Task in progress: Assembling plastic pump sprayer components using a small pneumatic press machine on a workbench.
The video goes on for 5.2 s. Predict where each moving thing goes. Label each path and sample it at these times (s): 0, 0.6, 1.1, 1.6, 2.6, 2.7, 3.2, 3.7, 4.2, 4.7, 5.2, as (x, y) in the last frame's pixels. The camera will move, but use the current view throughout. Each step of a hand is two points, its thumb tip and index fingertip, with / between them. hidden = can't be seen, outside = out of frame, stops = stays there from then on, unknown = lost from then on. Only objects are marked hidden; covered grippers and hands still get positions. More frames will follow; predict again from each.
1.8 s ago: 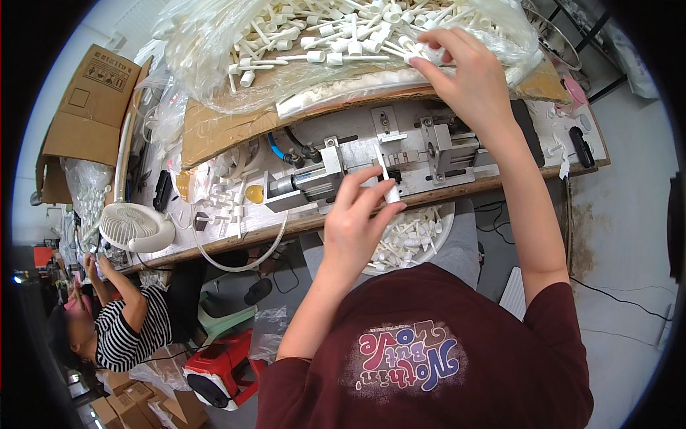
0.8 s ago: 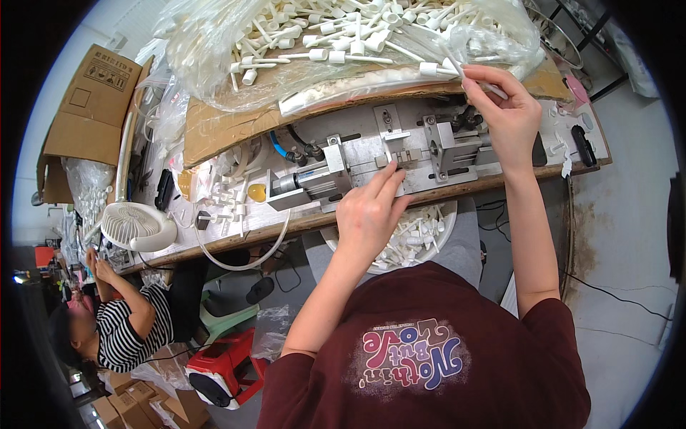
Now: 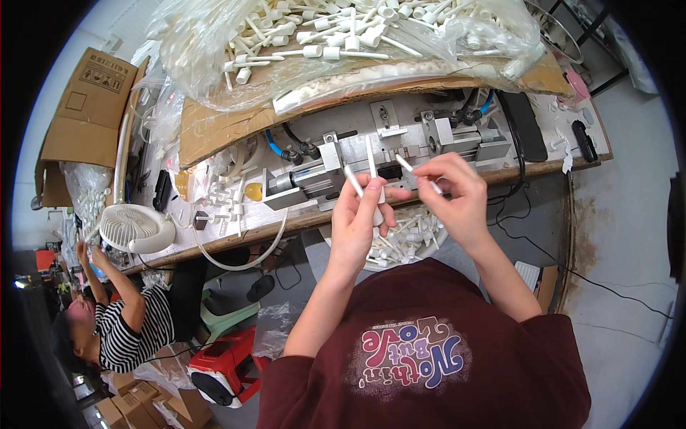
white plastic pump stem: (420, 175) (400, 182) (386, 157) (389, 168) hidden hidden hidden hidden hidden hidden hidden
white plastic pump stem: (360, 193) (362, 193) (336, 210) (339, 214) (386, 155) (386, 155) (390, 182) hidden hidden hidden hidden
white plastic pump stem: (373, 166) (368, 172) (339, 189) (336, 197) (351, 196) (353, 185) (358, 194) (388, 162) (385, 153) hidden hidden
white plastic pump stem: hidden hidden hidden hidden hidden hidden hidden hidden (413, 31) (398, 183) (386, 159)
white plastic pump stem: hidden hidden hidden hidden hidden hidden hidden hidden (391, 26) (425, 166) (454, 182)
white plastic pump stem: hidden hidden hidden hidden hidden hidden hidden hidden (407, 9) (437, 147) (463, 175)
left hand: (372, 179)/(386, 178) (375, 187)/(386, 189) (342, 193)/(357, 183) (296, 195)/(355, 175) (367, 222)/(346, 175) (363, 218)/(345, 173) (367, 221)/(359, 198) (394, 199)/(395, 182) (397, 196)/(395, 177) (400, 205)/(400, 180) (393, 195)/(395, 178)
right hand: (420, 178)/(419, 169) (408, 212)/(406, 192) (400, 197)/(392, 178) (395, 219)/(389, 208) (401, 200)/(398, 189) (402, 200)/(398, 189) (385, 157)/(382, 139) (363, 53)/(362, 38) (384, 35)/(391, 35) (417, 169)/(414, 166) (451, 183)/(443, 160)

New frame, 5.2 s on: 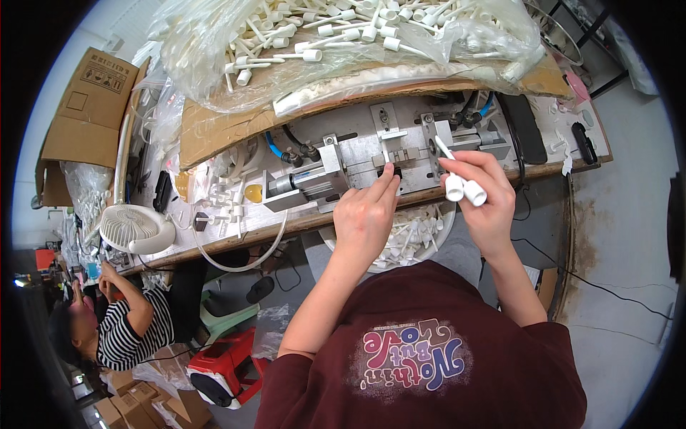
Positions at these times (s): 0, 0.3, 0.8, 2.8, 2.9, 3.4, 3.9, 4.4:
white plastic pump stem: (454, 184) (439, 195) (386, 163) (398, 197) (398, 197) hidden hidden hidden
white plastic pump stem: (463, 177) (446, 191) (447, 189) (404, 173) (399, 173) (386, 156) (396, 196) hidden
white plastic pump stem: (300, 56) (300, 56) (300, 56) (300, 56) (300, 56) (309, 54) (367, 141) (389, 158)
left hand: (393, 196)/(395, 180) (410, 211)/(408, 187) (397, 203)/(395, 185) (317, 87)/(303, 74) (316, 82)/(301, 68) (333, 64)/(306, 55) (374, 171)/(369, 150) (396, 201)/(396, 184)
right hand: (451, 185)/(443, 162) (442, 193)/(437, 172) (442, 186)/(435, 166) (410, 211)/(411, 195) (408, 210)/(408, 195) (400, 197)/(400, 192) (341, 51)/(339, 30) (350, 53)/(345, 41)

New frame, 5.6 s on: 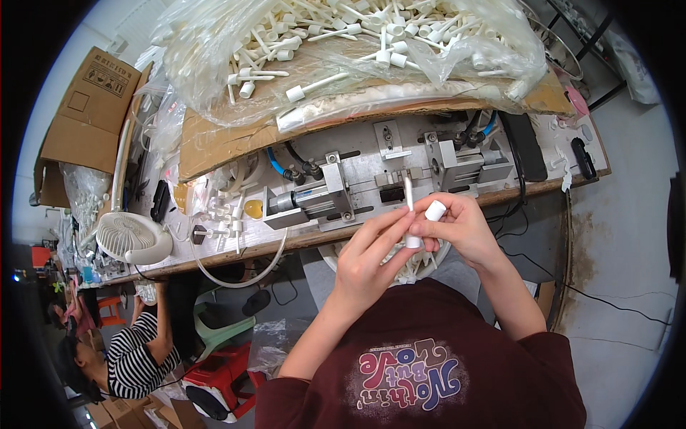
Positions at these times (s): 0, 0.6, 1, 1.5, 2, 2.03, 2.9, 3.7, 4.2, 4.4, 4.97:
white plastic pump stem: (411, 209) (388, 179) (393, 205) hidden hidden hidden hidden hidden hidden hidden hidden
white plastic pump stem: (434, 213) (443, 197) (404, 184) (388, 175) hidden hidden hidden hidden hidden hidden hidden
white plastic pump stem: (312, 87) (312, 87) (312, 87) (321, 94) (388, 188) (390, 190) hidden hidden hidden hidden hidden
white plastic pump stem: hidden hidden hidden hidden hidden hidden (399, 166) (389, 180) hidden hidden hidden
white plastic pump stem: hidden hidden hidden hidden hidden hidden hidden (370, 54) (404, 178) (389, 194) (388, 178)
white plastic pump stem: hidden hidden hidden hidden hidden hidden hidden (379, 81) (430, 202) (455, 199) (428, 190)
left hand: (413, 247)/(412, 218) (398, 219)/(395, 202) (322, 122)/(309, 102) (319, 112)/(318, 88) (391, 221)/(391, 202) (394, 223)/(393, 203) (391, 212)/(379, 173) (395, 218)/(395, 202) (403, 221)/(398, 195) (400, 227)/(395, 206) (400, 220)/(397, 201)
right hand: (416, 224)/(411, 211) (440, 227)/(440, 200) (419, 224)/(413, 207) (404, 216)/(403, 211) (394, 64)/(404, 43) (390, 66)/(403, 45) (406, 214)/(388, 193) (381, 85)/(378, 73) (408, 214)/(405, 195) (429, 208)/(429, 184) (433, 224)/(432, 203)

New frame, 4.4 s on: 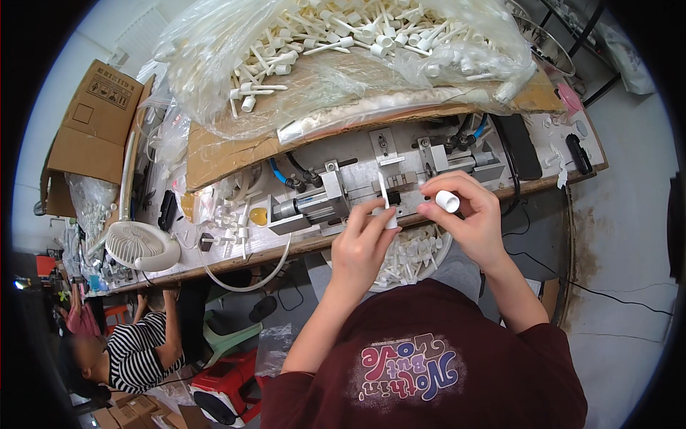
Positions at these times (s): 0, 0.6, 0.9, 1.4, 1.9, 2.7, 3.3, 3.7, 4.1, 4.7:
white plastic pump stem: (386, 198) (385, 183) (389, 212) hidden hidden hidden hidden hidden hidden hidden
white plastic pump stem: (447, 201) (421, 193) (398, 190) (387, 192) (385, 182) hidden hidden hidden hidden hidden
white plastic pump stem: hidden hidden hidden (382, 42) (374, 74) (383, 198) (385, 183) (388, 188) hidden hidden
white plastic pump stem: hidden hidden hidden hidden hidden hidden (403, 63) (412, 195) (387, 192) (392, 196)
white plastic pump stem: hidden hidden hidden hidden hidden hidden (426, 59) (423, 197) (446, 178) (424, 195)
left hand: (397, 229)/(391, 209) (398, 222)/(394, 205) (369, 106)/(357, 92) (384, 55)/(376, 32) (375, 83)/(370, 67) (391, 228)/(387, 207) (393, 221)/(393, 204) (409, 231)/(407, 208) (396, 230)/(394, 211) (383, 192)/(374, 177)
right hand: (422, 209)/(422, 187) (427, 225)/(426, 205) (416, 227)/(410, 212) (407, 232)/(398, 213) (396, 227)/(394, 214) (372, 66)/(367, 61) (393, 64)/(395, 68) (403, 180)/(404, 188) (443, 175)/(431, 166) (426, 226)/(427, 204)

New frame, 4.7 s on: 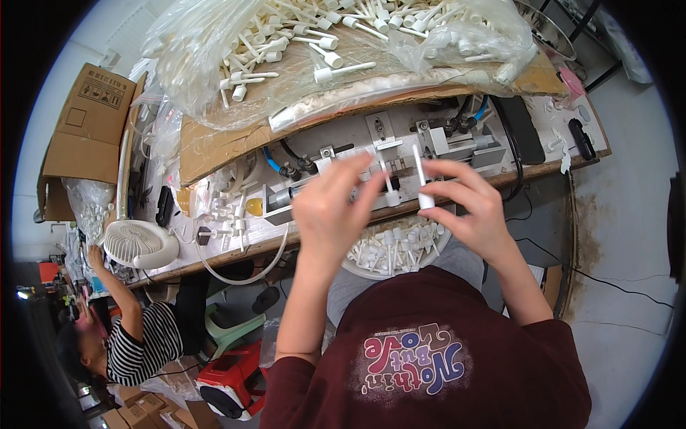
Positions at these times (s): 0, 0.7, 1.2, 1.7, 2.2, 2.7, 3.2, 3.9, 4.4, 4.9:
white plastic pump stem: (422, 180) (383, 168) (387, 220) hidden hidden hidden hidden hidden hidden hidden
white plastic pump stem: (339, 72) (348, 88) (358, 171) (386, 187) (386, 169) (383, 166) hidden hidden hidden hidden
left hand: (379, 178)/(370, 163) (346, 113)/(337, 93) (363, 204)/(356, 182) (392, 217)/(390, 200) (394, 209)/(394, 191) (396, 210)/(395, 193) (403, 251)/(400, 216) (370, 236)/(356, 205) (279, 108)/(248, 97) (312, 93)/(297, 75)
right hand: (426, 213)/(426, 189) (395, 209)/(391, 202) outside outside outside/(404, 428) (295, 69)/(286, 59) (211, 73)/(216, 38) (224, 75)/(221, 33) (290, 74)/(262, 44) (364, 73)/(317, 41)

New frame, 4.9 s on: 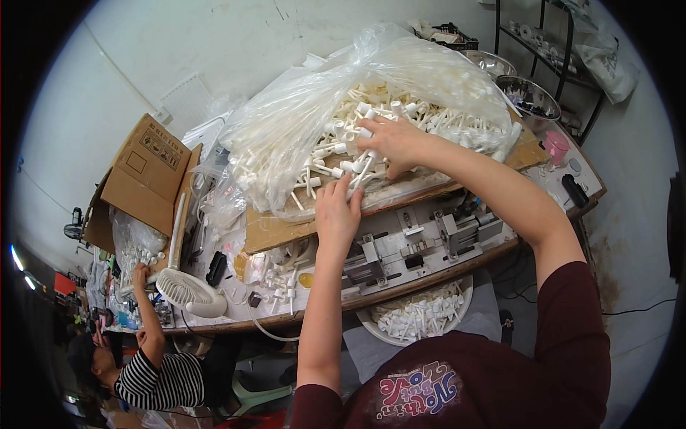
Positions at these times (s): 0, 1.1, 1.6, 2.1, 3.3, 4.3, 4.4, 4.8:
white plastic pump stem: hidden (333, 187) (397, 244) (411, 252) hidden hidden hidden hidden
white plastic pump stem: hidden hidden hidden (437, 179) (418, 258) hidden hidden hidden
white plastic pump stem: hidden hidden hidden hidden (403, 178) (413, 265) (413, 265) (410, 248)
left hand: (359, 190)/(347, 175) (340, 198)/(334, 184) (403, 270)/(399, 253) (419, 280)/(419, 266) (415, 182)/(397, 167) (412, 289)/(413, 273) (413, 291)/(415, 275) (418, 281)/(417, 268)
right hand: (395, 175)/(361, 148) (404, 179)/(394, 159) (369, 179)/(369, 176) (439, 181)/(438, 176) (427, 290)/(421, 279) (396, 193)/(391, 175) (390, 180)/(384, 160) (397, 172)/(394, 160)

